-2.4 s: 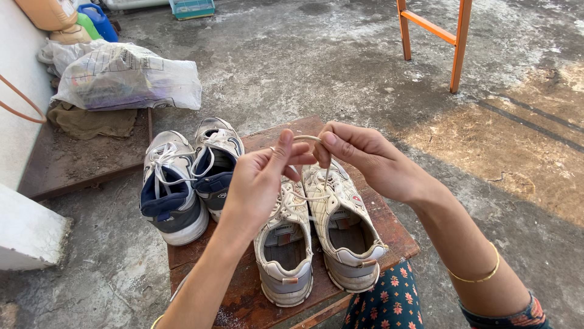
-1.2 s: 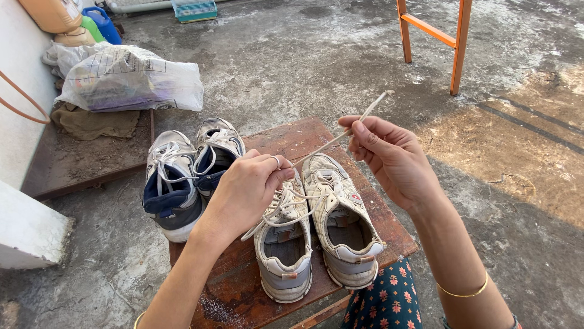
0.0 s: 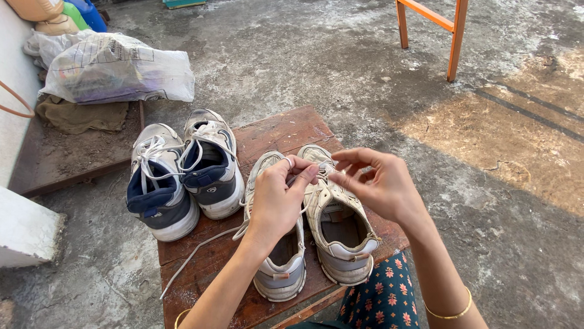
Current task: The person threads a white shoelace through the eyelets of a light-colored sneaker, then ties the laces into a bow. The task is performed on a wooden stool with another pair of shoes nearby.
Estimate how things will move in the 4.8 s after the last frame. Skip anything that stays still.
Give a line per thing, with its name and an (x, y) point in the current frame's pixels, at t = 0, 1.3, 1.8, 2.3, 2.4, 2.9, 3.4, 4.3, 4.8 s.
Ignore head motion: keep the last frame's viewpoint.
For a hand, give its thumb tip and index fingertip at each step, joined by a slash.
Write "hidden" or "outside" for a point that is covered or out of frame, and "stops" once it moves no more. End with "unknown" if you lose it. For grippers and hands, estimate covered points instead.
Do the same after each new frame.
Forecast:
cream and grey sneaker: (336, 214) (322, 159) (323, 161) (324, 164) (324, 163) (324, 153) (320, 137) (320, 142) (323, 142)
white shoelace: (315, 175) (330, 170) (332, 173) (324, 168) (324, 167) (322, 157) (326, 159) (341, 171) (337, 173)
left hand: (315, 166)/(315, 171) (339, 175)/(333, 172) (339, 177)/(333, 177) (324, 177)/(325, 171) (326, 175)/(325, 183) (319, 165)/(323, 159) (323, 166)/(324, 160) (330, 174)/(331, 170) (326, 175)/(329, 169)
right hand: (332, 178)/(335, 159) (356, 168)/(352, 156) (353, 173)/(353, 161) (339, 187)/(356, 177) (337, 190)/(356, 177) (332, 171)/(339, 157) (335, 164)/(341, 159) (368, 164)/(368, 162) (334, 176)/(339, 166)

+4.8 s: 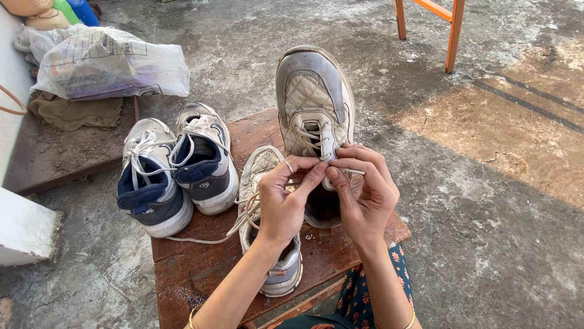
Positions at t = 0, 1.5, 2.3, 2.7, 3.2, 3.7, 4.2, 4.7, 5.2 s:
white shoelace: (334, 166) (341, 164) (343, 163) (339, 164) (348, 158) (341, 163) (339, 165) (352, 158) (334, 164)
right hand: (330, 170)/(336, 160) (337, 164)/(341, 157) (345, 163)/(349, 150) (333, 167)/(335, 157) (357, 154)/(361, 148) (337, 170)/(343, 153) (336, 166)/(340, 156) (367, 155)/(369, 150) (326, 171)/(330, 156)

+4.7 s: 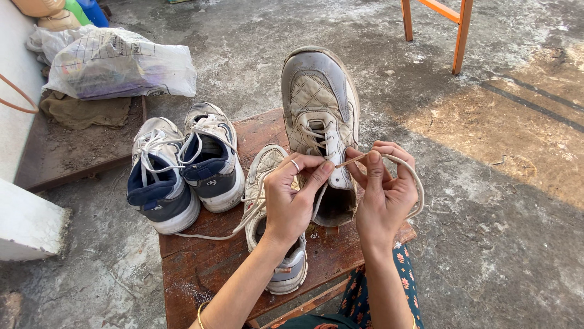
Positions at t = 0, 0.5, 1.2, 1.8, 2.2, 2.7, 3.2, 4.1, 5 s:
white shoelace: (358, 158) (340, 164) (345, 162) (355, 157) (339, 165) (348, 161) (356, 159) (349, 161) (342, 165)
right hand: (373, 155)/(375, 150) (332, 170)/(336, 155) (345, 162)/(349, 154) (369, 153)/(367, 145) (332, 172)/(335, 157) (351, 161)/(355, 154) (370, 155)/(367, 151) (345, 163)/(347, 157) (333, 171)/(337, 157)

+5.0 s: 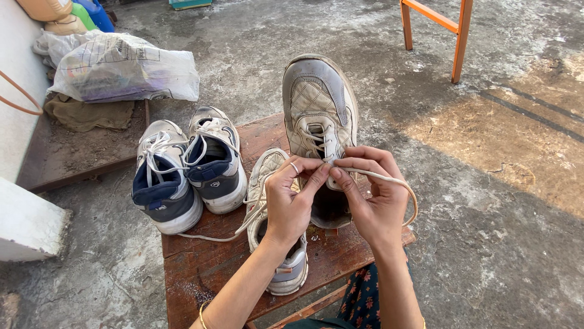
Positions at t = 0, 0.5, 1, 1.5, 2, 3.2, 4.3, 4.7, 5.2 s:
white shoelace: (343, 168) (348, 166) (357, 165) (347, 169) (357, 167) (357, 169) (369, 165) (350, 164) (357, 169)
right hand: (335, 174)/(339, 161) (343, 168)/(346, 159) (364, 162)/(365, 159) (341, 174)/(344, 159) (354, 166)/(354, 162) (355, 168)/(356, 162) (376, 162)/(380, 158) (337, 172)/(350, 153) (356, 167)/(360, 163)

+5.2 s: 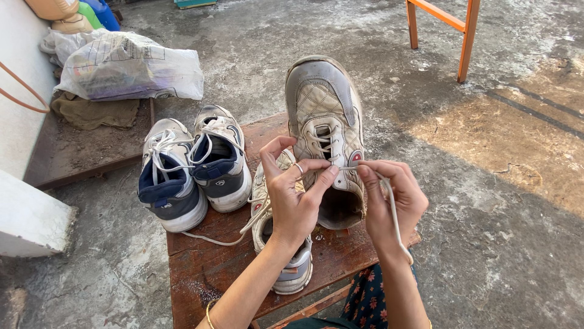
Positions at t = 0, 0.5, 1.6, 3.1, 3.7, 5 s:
cream and grey sneaker: (328, 141) (329, 140) (337, 186) (343, 207) stops
white shoelace: (361, 168) (385, 165) (363, 183) (387, 167) (396, 136) (370, 126)
left hand: (336, 172)/(329, 170) (338, 171)/(331, 168) (334, 200)/(326, 184) (324, 165)/(327, 157) (320, 159)/(323, 165) (305, 138)/(307, 126)
right hand: (361, 166)/(365, 162) (398, 163)/(401, 161) (353, 185)/(353, 168) (398, 170)/(392, 162) (432, 116)/(425, 115) (415, 110)/(415, 103)

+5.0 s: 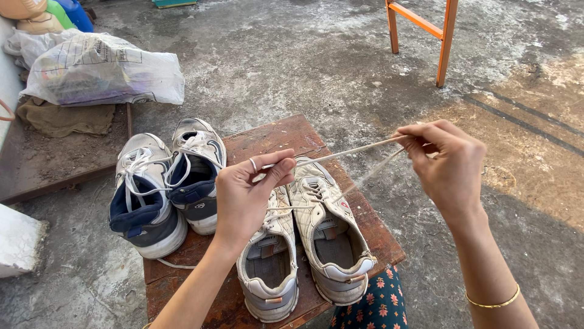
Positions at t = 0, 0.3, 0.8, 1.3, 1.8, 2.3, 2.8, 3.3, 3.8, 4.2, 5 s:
cream and grey sneaker: (328, 228) (328, 228) (328, 228) (328, 232) (321, 186) (327, 179) (330, 178) (328, 177) (333, 177) (332, 177) (328, 176)
white shoelace: (356, 151) (329, 190) (326, 193) (321, 201) (326, 163) (335, 177) (331, 195) (328, 193) (329, 195) (331, 197) (334, 195)
left hand: (288, 165)/(291, 151) (326, 185)/(329, 174) (331, 206)/(319, 175) (321, 226)/(313, 218) (311, 180)/(307, 169) (317, 195)/(317, 186) (311, 206)/(312, 195) (313, 209)/(314, 197) (318, 216)/(317, 206) (322, 221)/(326, 208) (324, 211)/(326, 203)
right hand: (401, 134)/(401, 127) (348, 194)/(343, 158) (339, 199)/(324, 178) (329, 206)/(330, 199) (340, 169)/(346, 161) (347, 188)/(352, 181) (339, 205)/(346, 199) (331, 210)/(338, 203) (331, 212)/(337, 205) (339, 214)/(338, 205) (341, 208)/(343, 203)

